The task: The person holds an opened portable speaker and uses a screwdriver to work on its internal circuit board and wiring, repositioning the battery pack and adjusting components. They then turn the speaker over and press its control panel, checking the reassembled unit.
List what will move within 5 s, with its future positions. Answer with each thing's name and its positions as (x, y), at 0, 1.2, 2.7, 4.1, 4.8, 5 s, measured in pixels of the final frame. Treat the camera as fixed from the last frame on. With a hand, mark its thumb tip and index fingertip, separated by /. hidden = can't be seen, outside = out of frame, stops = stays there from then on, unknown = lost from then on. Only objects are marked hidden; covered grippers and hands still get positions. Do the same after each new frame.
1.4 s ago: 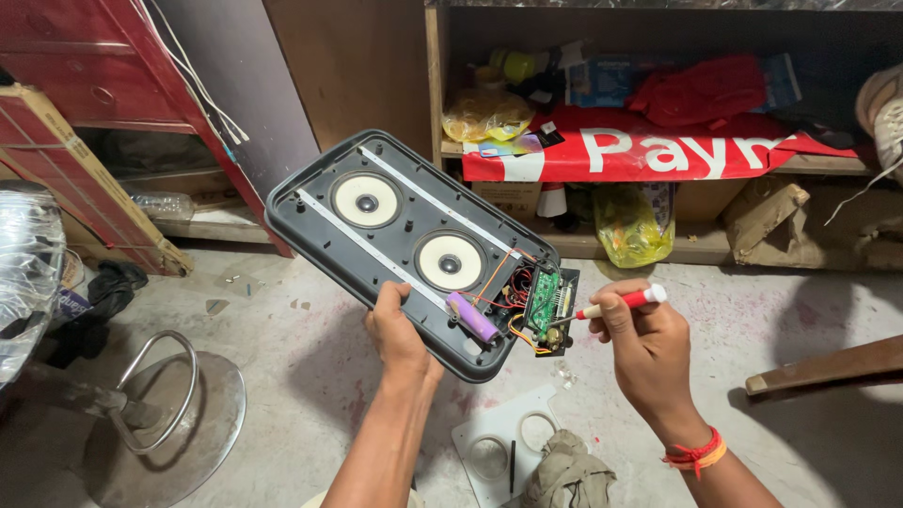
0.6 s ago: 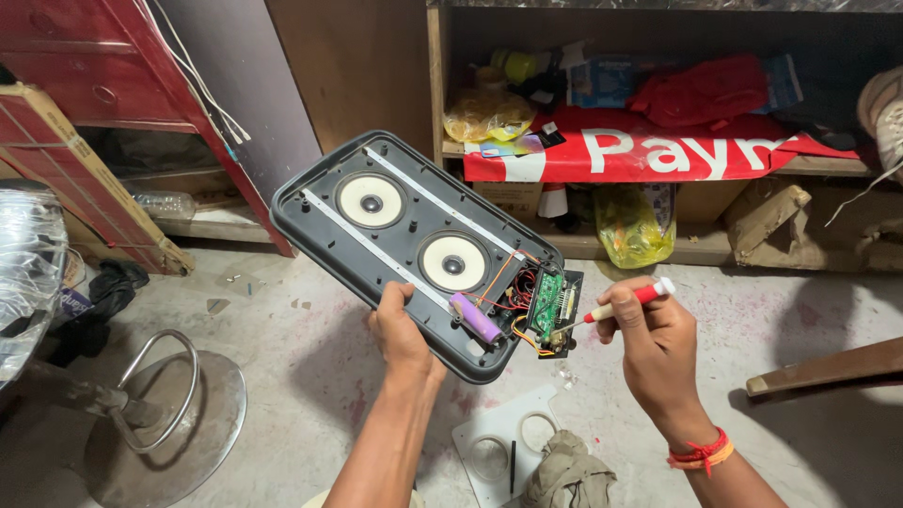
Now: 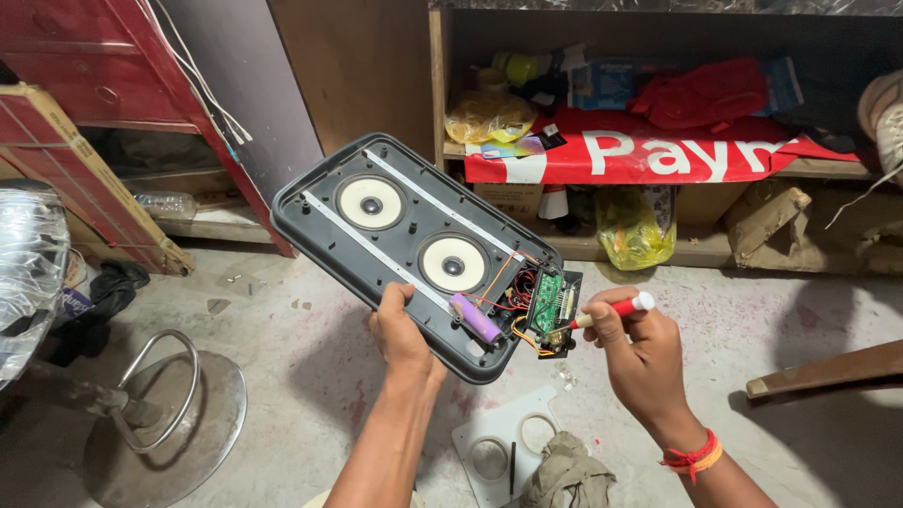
red and white screwdriver: (610, 313) (612, 310) (610, 316) (611, 325) (617, 324) (631, 320)
right hand: (597, 308)/(590, 314) (609, 306)/(595, 311) (605, 311)/(594, 318) (602, 319)/(591, 325) (613, 317)/(598, 320) (627, 334)/(610, 308)

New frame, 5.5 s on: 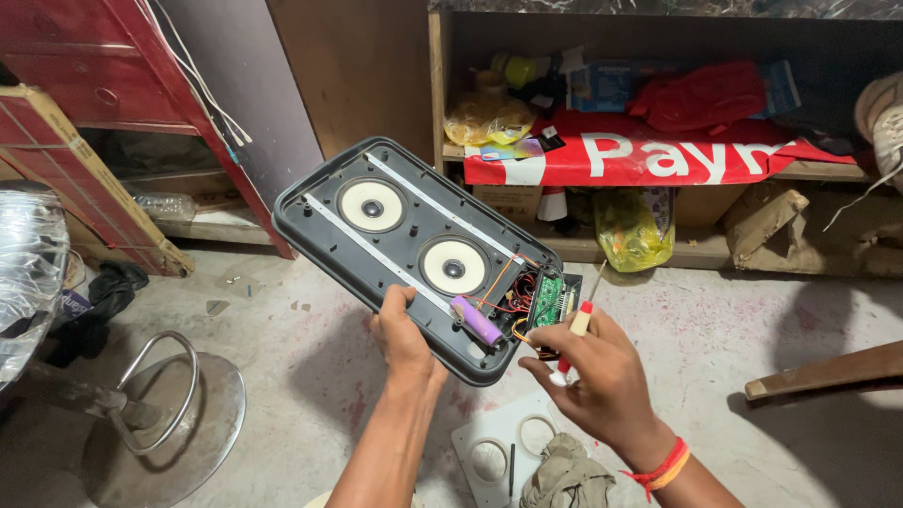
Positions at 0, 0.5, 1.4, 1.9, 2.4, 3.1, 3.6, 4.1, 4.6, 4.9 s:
opened black portable speaker: (419, 260) (416, 263) (312, 205) (289, 177) (266, 159) (136, 72) outside outside outside outside
red and white screwdriver: (580, 323) (587, 319) (532, 282) (505, 228) (453, 226) (430, 60) hidden hidden hidden hidden
left hand: (409, 289)/(422, 288) (404, 292)/(417, 286) (296, 239)/(310, 235) (270, 216)/(291, 214) (245, 199)/(271, 194) (104, 119)/(153, 122) outside outside outside outside
right hand: (526, 363)/(536, 339) (537, 352)/(543, 335) (490, 346)/(505, 331) (455, 295)/(423, 254) (447, 295)/(379, 258) (344, 190)/(332, 132) unknown

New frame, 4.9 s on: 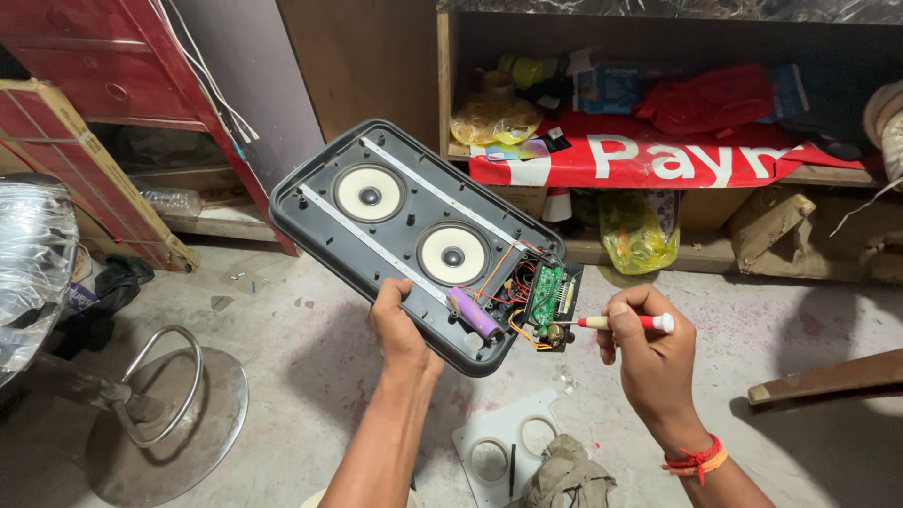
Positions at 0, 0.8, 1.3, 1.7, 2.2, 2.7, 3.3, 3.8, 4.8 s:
opened black portable speaker: (418, 248) (420, 250) (420, 244) (371, 212) (371, 214) (334, 221) stops
red and white screwdriver: (619, 323) (627, 322) (621, 332) (557, 299) (563, 286) (552, 305) (549, 301) (553, 296) (556, 293)
left hand: (405, 280)/(414, 273) (408, 281)/(419, 275) (405, 276)/(416, 270) (357, 244)/(373, 240) (356, 246)/(372, 242) (313, 258)/(333, 253) (322, 258)/(341, 257) stops
right hand: (618, 306)/(608, 319) (630, 301)/(619, 319) (610, 309)/(607, 321) (548, 278)/(550, 291) (558, 264)/(554, 282) (554, 280)/(549, 299) (549, 275)/(540, 298) (560, 271)/(550, 294) (566, 268)/(554, 286)

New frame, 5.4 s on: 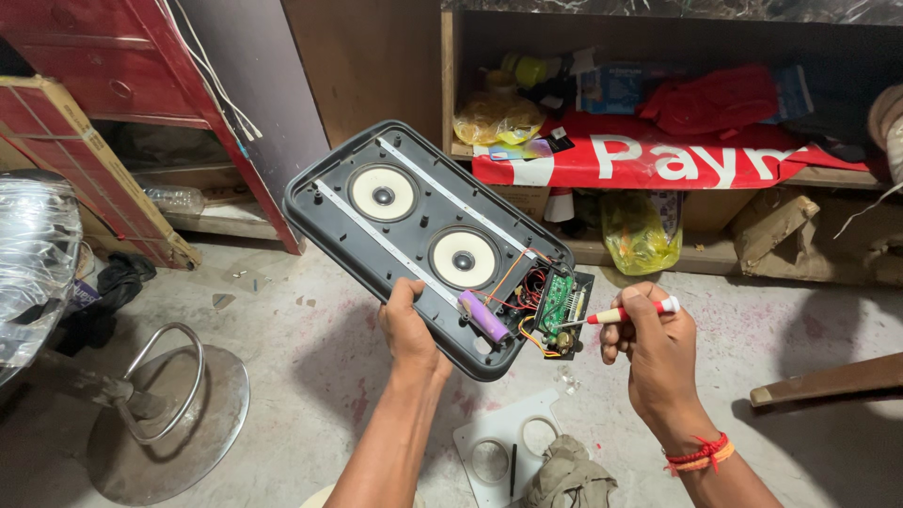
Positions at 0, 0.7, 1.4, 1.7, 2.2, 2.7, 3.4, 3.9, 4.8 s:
opened black portable speaker: (429, 251) (429, 251) (429, 252) (426, 257) (428, 270) (438, 275) (431, 274) (430, 275) (446, 286)
red and white screwdriver: (624, 315) (623, 315) (621, 318) (637, 324) (604, 327) (574, 339) (569, 331) (600, 316) (634, 314)
left hand: (417, 282)/(430, 278) (417, 283)/(431, 279) (418, 283)/(431, 282) (415, 287)/(428, 284) (414, 297)/(426, 294) (428, 301)/(439, 299) (424, 300)/(435, 297) (423, 299)/(435, 297) (440, 310)/(446, 307)
right hand: (632, 292)/(621, 308) (632, 293)/(621, 308) (627, 295)/(617, 312) (648, 294)/(631, 313) (569, 354)/(576, 334) (548, 357)/(552, 339) (545, 348)/(553, 333) (568, 332)/(582, 312) (602, 319)/(617, 307)

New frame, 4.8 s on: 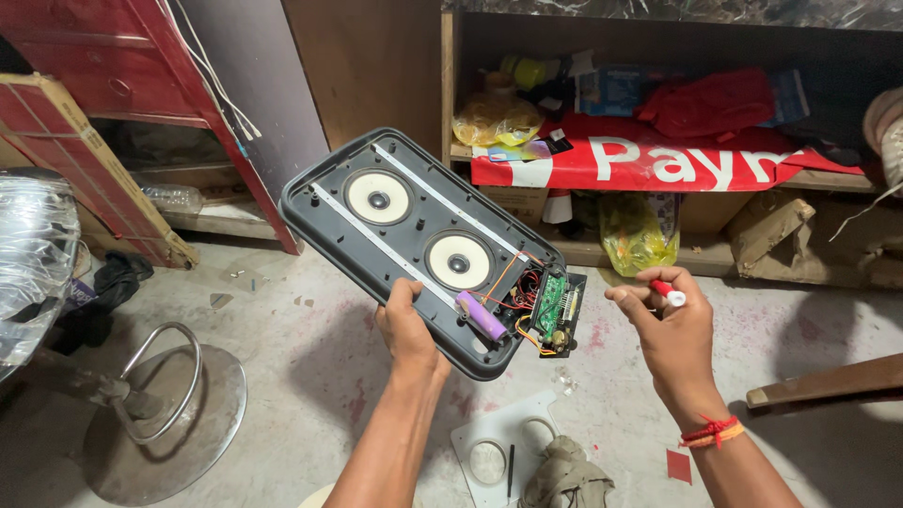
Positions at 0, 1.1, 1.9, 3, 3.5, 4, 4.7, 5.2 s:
opened black portable speaker: (423, 254) (442, 247) (428, 231) (433, 242) (427, 241) (433, 242) stops
red and white screwdriver: (659, 286) (653, 284) (644, 281) (633, 283) (618, 302) stops
left hand: (415, 283)/(423, 281) (416, 275)/(438, 264) (405, 275)/(425, 262) (404, 282)/(427, 260) (409, 281)/(427, 273) (415, 279)/(437, 270) stops
right hand: (618, 293)/(637, 279) (616, 267)/(632, 265) (642, 266)/(629, 251) (651, 284)/(637, 275) (621, 298)/(620, 296) (615, 294)/(616, 291) stops

